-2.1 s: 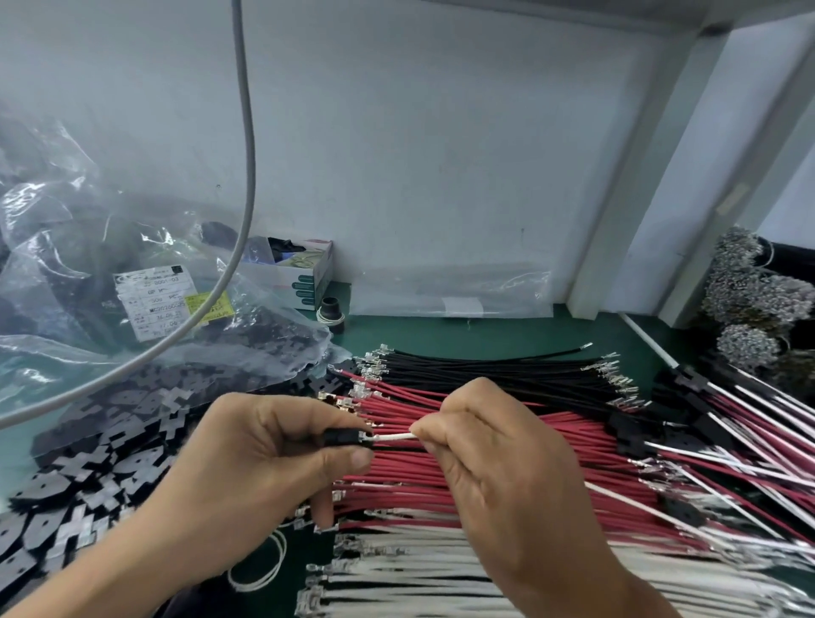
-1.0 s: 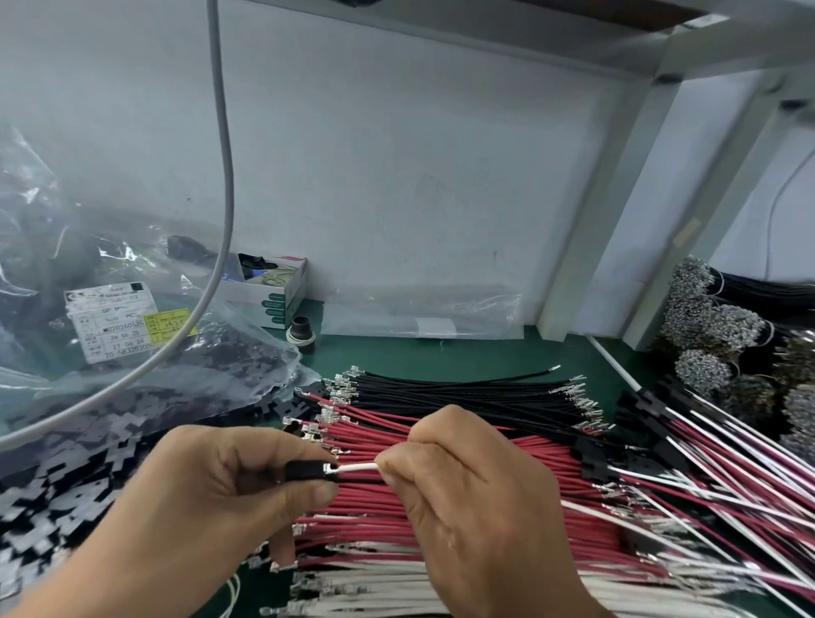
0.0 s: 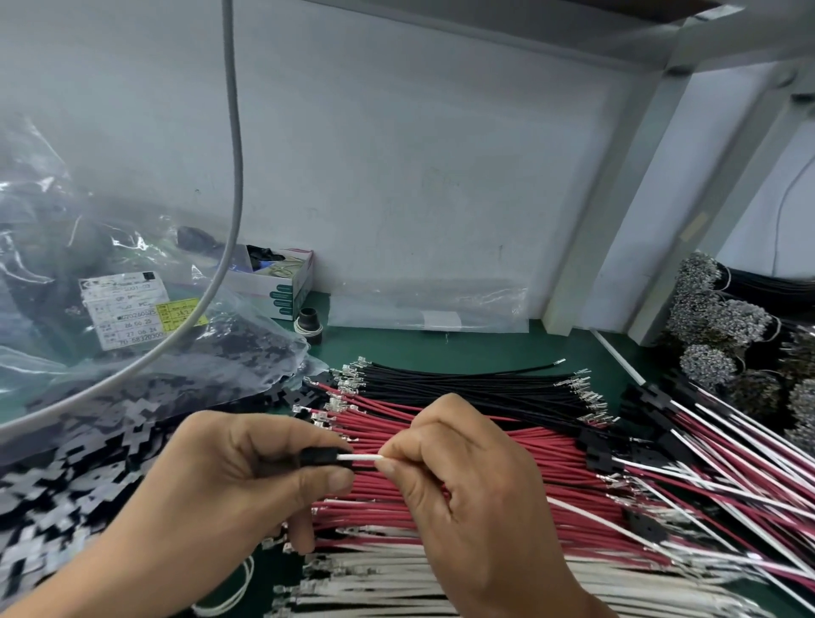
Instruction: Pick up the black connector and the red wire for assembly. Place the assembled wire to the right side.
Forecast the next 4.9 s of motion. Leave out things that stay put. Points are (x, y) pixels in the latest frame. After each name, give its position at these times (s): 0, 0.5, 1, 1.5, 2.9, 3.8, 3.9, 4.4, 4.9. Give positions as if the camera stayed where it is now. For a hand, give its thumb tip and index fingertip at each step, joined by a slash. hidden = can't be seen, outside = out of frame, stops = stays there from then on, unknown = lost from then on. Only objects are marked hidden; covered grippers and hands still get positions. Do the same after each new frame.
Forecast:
black plastic connector: (320, 456) (269, 384) hidden hidden hidden hidden hidden hidden hidden
white wire with metal terminal: (363, 457) (382, 393) hidden hidden hidden hidden hidden hidden hidden
black plastic connector: hidden hidden hidden hidden (300, 430) (329, 453) (328, 455) (328, 459) (337, 471)
black wire with metal terminal: hidden hidden hidden hidden (391, 419) (381, 454) (382, 453) (381, 455) (385, 461)
left hand: (347, 484)/(350, 447) (296, 421)/(307, 384) unknown
right hand: (383, 440)/(387, 451) (407, 426)/(404, 389) unknown

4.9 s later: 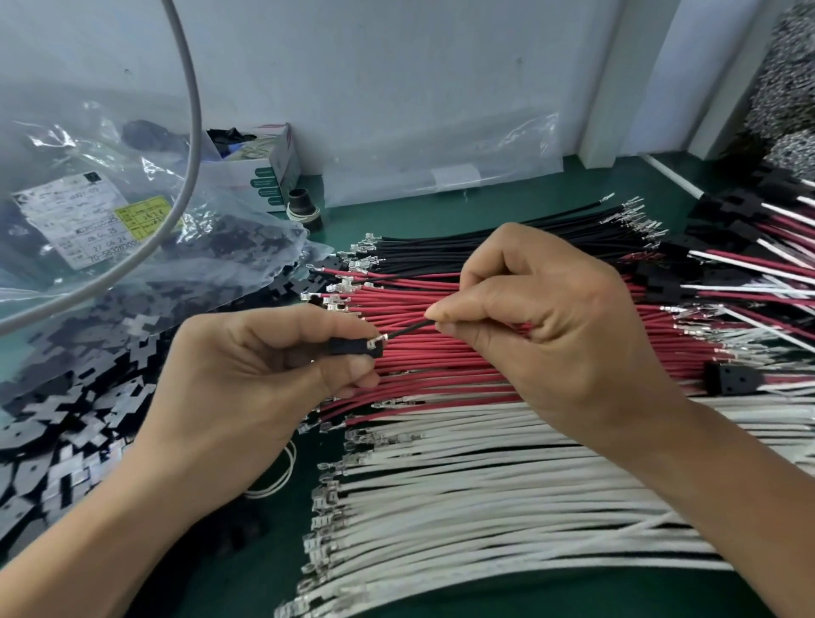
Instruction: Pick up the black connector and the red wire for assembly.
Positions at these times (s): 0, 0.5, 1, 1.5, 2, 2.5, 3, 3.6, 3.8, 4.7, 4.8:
black plastic connector: (353, 347) (355, 340) (349, 339) (300, 296) (296, 297) (316, 294) (318, 301) (325, 306) (320, 303) stops
black wire with metal terminal: (409, 329) (400, 335) (385, 348) (492, 296) (504, 302) (388, 285) hidden hidden hidden hidden hidden
red wire with metal terminal: hidden hidden hidden hidden (377, 396) (391, 275) (380, 298) (387, 302) (382, 302) stops
left hand: (366, 368)/(372, 321) (367, 369)/(373, 328) (367, 360)/(366, 320) (325, 311)/(318, 275) (321, 309)/(317, 283) (304, 308)/(315, 282) (302, 283)/(331, 294) (305, 283)/(339, 297) (300, 284)/(336, 295) (291, 281)/(334, 289) (290, 283)/(333, 288)
right hand: (442, 318)/(436, 312) (420, 337)/(420, 337) (393, 347)/(403, 350) (393, 389)/(401, 385) (382, 395)/(384, 388) (446, 300)/(400, 278) (427, 305)/(398, 292) (443, 300)/(415, 277) (449, 289)/(420, 268) (431, 305)/(401, 283) (432, 308)/(401, 286)

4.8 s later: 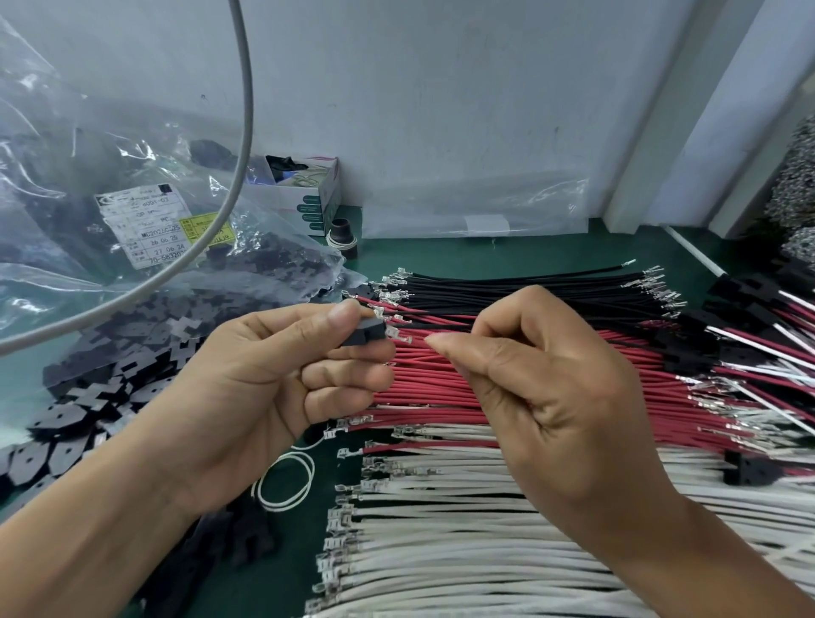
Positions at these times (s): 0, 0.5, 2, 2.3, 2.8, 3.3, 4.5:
black plastic connector: (368, 331) (382, 357) (374, 358) (373, 355) (368, 346) (377, 359) (374, 364)
red wire with metal terminal: (418, 338) (423, 356) (469, 368) (460, 362) hidden hidden hidden
white wire with metal terminal: hidden hidden hidden (424, 449) (440, 358) (439, 359) (417, 369)
left hand: (356, 315)/(379, 320) (387, 344)/(383, 344) (396, 378)/(394, 360) (394, 376)/(393, 358) (388, 369)/(388, 349) (396, 390)/(399, 358) (409, 375)/(398, 372)
right hand: (466, 350)/(439, 325) (463, 350)/(435, 345) (415, 489)/(429, 454) (436, 447)/(441, 443) (475, 362)/(468, 378) (470, 350)/(461, 375) (439, 356)/(439, 371)

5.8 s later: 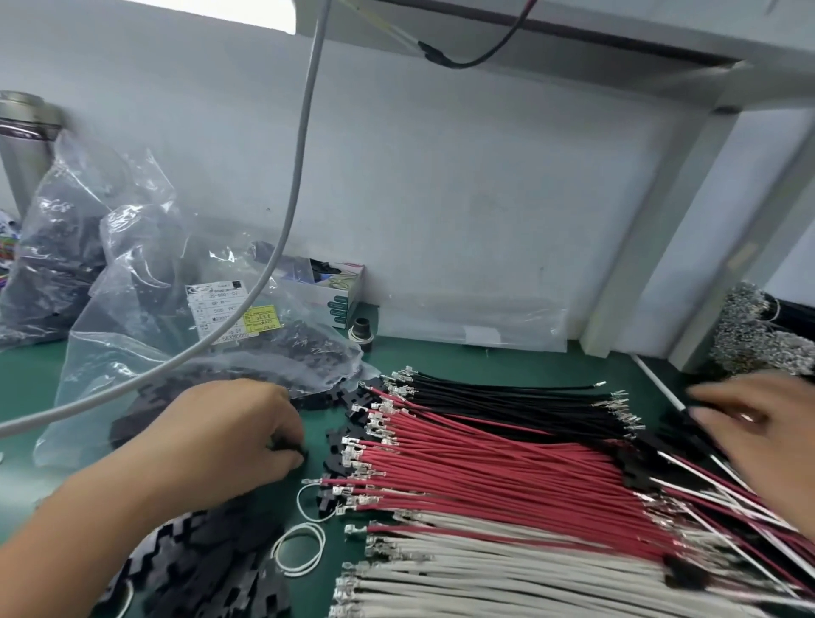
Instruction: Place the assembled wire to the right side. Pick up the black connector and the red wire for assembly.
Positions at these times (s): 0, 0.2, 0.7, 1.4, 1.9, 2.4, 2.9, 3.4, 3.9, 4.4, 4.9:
black plastic connector: (662, 425) (692, 423) stops
black plastic connector: hidden hidden (316, 398) (383, 434) (387, 435) (389, 441) (389, 443) (385, 444) (387, 445) (394, 449) (400, 450)
black wire with metal terminal: (509, 389) (507, 385) (501, 374) (437, 428) (426, 435) (420, 444) (417, 445) stops

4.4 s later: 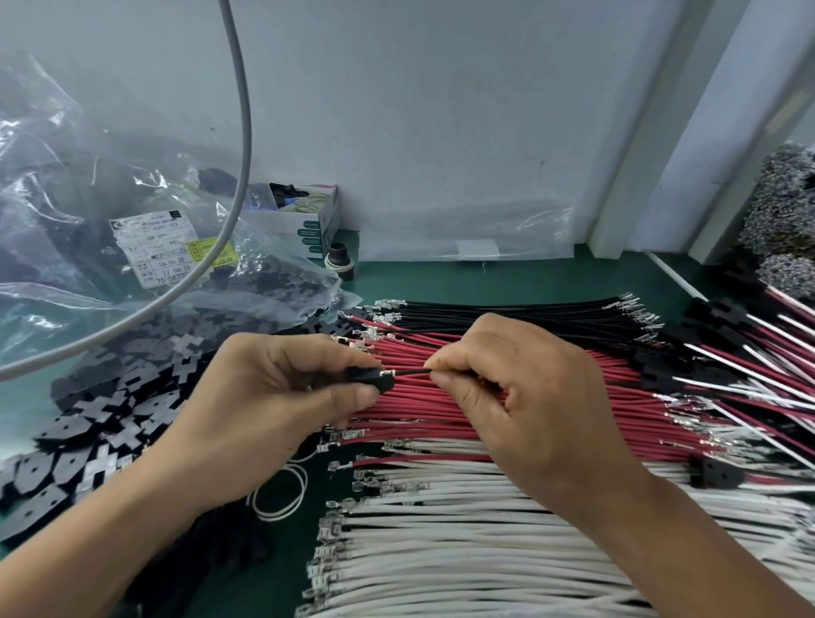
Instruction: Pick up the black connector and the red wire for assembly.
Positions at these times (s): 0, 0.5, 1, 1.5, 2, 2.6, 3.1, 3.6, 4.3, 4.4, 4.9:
black plastic connector: (369, 377) (375, 377) (363, 351) (319, 347) (315, 335) (344, 338) (355, 339) (354, 343) (360, 365) (362, 363) (369, 369)
black wire with metal terminal: (413, 371) (407, 374) (401, 348) (525, 347) (458, 327) (445, 325) (413, 327) (413, 333) hidden hidden hidden
red wire with metal terminal: hidden hidden hidden (395, 392) (416, 367) (412, 353) (403, 345) (410, 346) (404, 364) (405, 362) (410, 373)
left hand: (374, 401)/(384, 366) (387, 400)/(391, 367) (374, 371)/(384, 337) (353, 348)/(355, 329) (339, 339)/(345, 320) (353, 358)/(356, 329) (349, 333)/(360, 338) (344, 336)/(366, 340) (351, 354)/(368, 357) (352, 356)/(372, 358) (377, 394)/(385, 355)
right hand: (434, 362)/(430, 366) (422, 366)/(421, 370) (431, 347)/(432, 344) (408, 409)/(401, 396) (444, 368)/(426, 369) (448, 351)/(427, 349) (439, 355)/(418, 338) (446, 352)/(428, 339) (443, 359)/(423, 350) (439, 356)/(423, 348) (427, 372)/(423, 372)

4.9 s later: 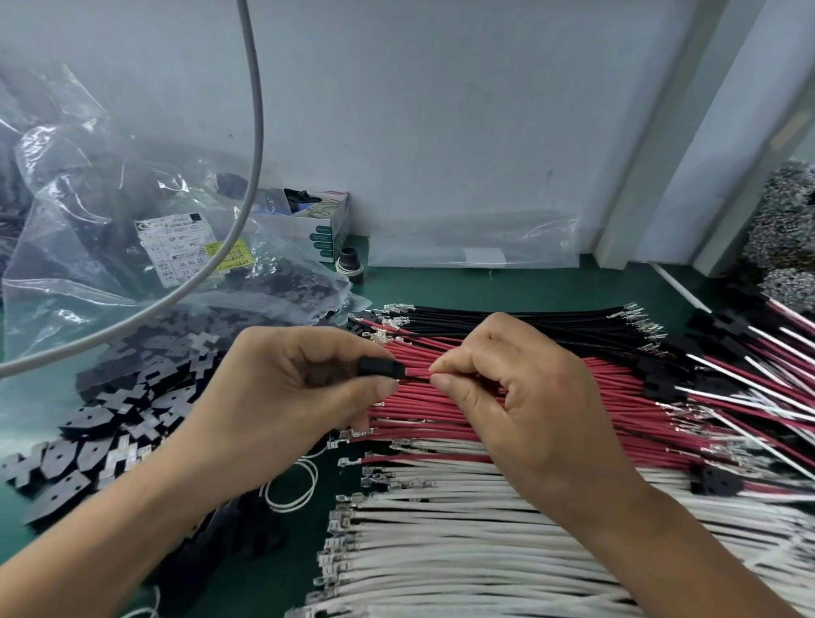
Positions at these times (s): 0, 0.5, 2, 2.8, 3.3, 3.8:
black plastic connector: (381, 368) (378, 370) (378, 368) (377, 375) (382, 378) (385, 384)
white wire with metal terminal: hidden hidden (442, 373) (436, 380) (432, 388) (419, 390)
left hand: (388, 392)/(397, 355) (394, 391)/(397, 375) (389, 388)/(391, 368) (400, 400)/(397, 383) (401, 401)/(400, 382) (413, 401)/(405, 382)
right hand: (436, 373)/(431, 373) (432, 372)/(428, 378) (474, 373)/(476, 382) (469, 375)/(472, 388) (444, 390)/(447, 399) (438, 377)/(444, 395)

